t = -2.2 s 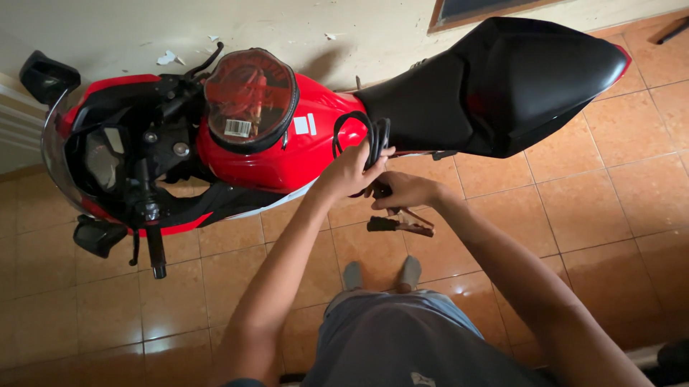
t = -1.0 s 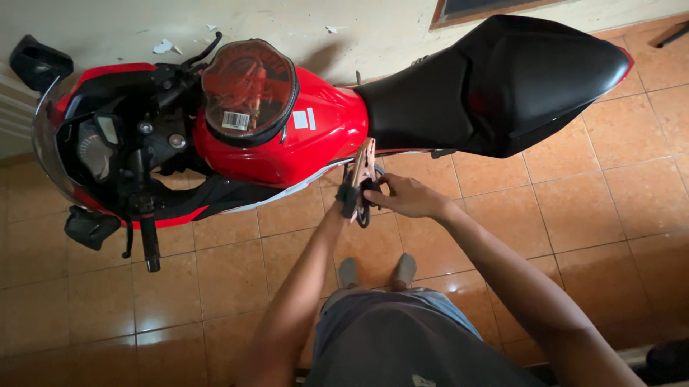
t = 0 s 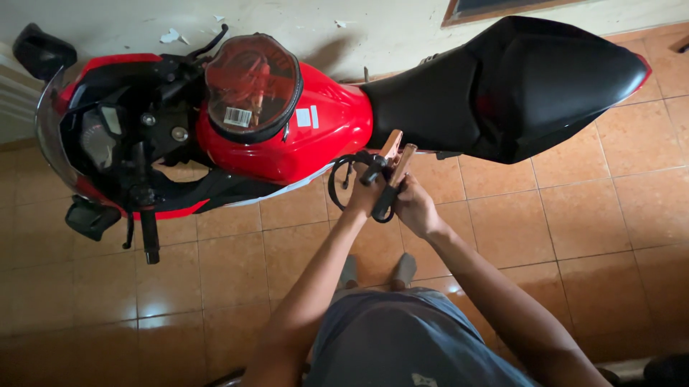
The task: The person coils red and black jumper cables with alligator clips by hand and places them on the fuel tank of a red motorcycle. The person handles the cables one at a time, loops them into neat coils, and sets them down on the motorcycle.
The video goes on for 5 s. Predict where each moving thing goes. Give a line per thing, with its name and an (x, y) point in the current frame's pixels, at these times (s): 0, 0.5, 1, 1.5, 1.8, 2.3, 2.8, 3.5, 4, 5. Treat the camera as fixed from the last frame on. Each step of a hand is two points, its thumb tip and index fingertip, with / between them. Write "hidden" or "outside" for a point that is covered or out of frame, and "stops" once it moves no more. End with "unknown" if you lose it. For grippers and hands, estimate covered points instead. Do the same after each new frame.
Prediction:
black jumper cable with copper clamps: (369, 185) (374, 177) (376, 171) (375, 162) (368, 155) (365, 151) (374, 154) (379, 147) (390, 151) (377, 148)
left hand: (383, 170)/(377, 166) (375, 170)/(372, 156) (369, 162)/(367, 159) (338, 155)/(343, 152) (326, 150)/(334, 166) (316, 149)/(335, 166) (344, 154)/(359, 166) (371, 163)/(375, 168) (360, 164)/(350, 162) (347, 164)/(348, 166)
right hand: (397, 196)/(388, 167) (390, 154)/(385, 156) (397, 146)/(405, 157) (382, 173)/(395, 149) (397, 163)/(406, 163) (416, 152)/(401, 151) (405, 149)/(396, 150) (391, 140)/(391, 131) (393, 146)/(401, 133) (379, 139)/(382, 131)

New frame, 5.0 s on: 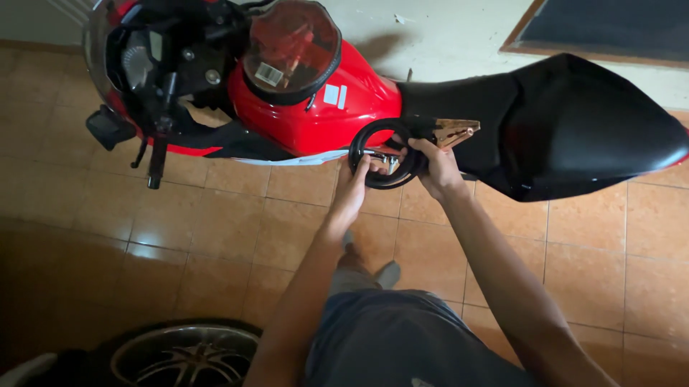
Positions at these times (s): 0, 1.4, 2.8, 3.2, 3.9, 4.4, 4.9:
black jumper cable with copper clamps: (402, 148) (372, 2) outside outside outside outside outside
round clear zippered cable bag: (291, 52) outside (284, 1) outside outside outside (276, 15)
left hand: (368, 155)/(368, 158) (294, 18)/(297, 12) (314, 12)/outside (318, 7)/outside (339, 39)/(318, 16) (327, 58)/(307, 10) (285, 103)/(288, 59)
right hand: (406, 140)/(411, 133) outside outside outside outside outside outside

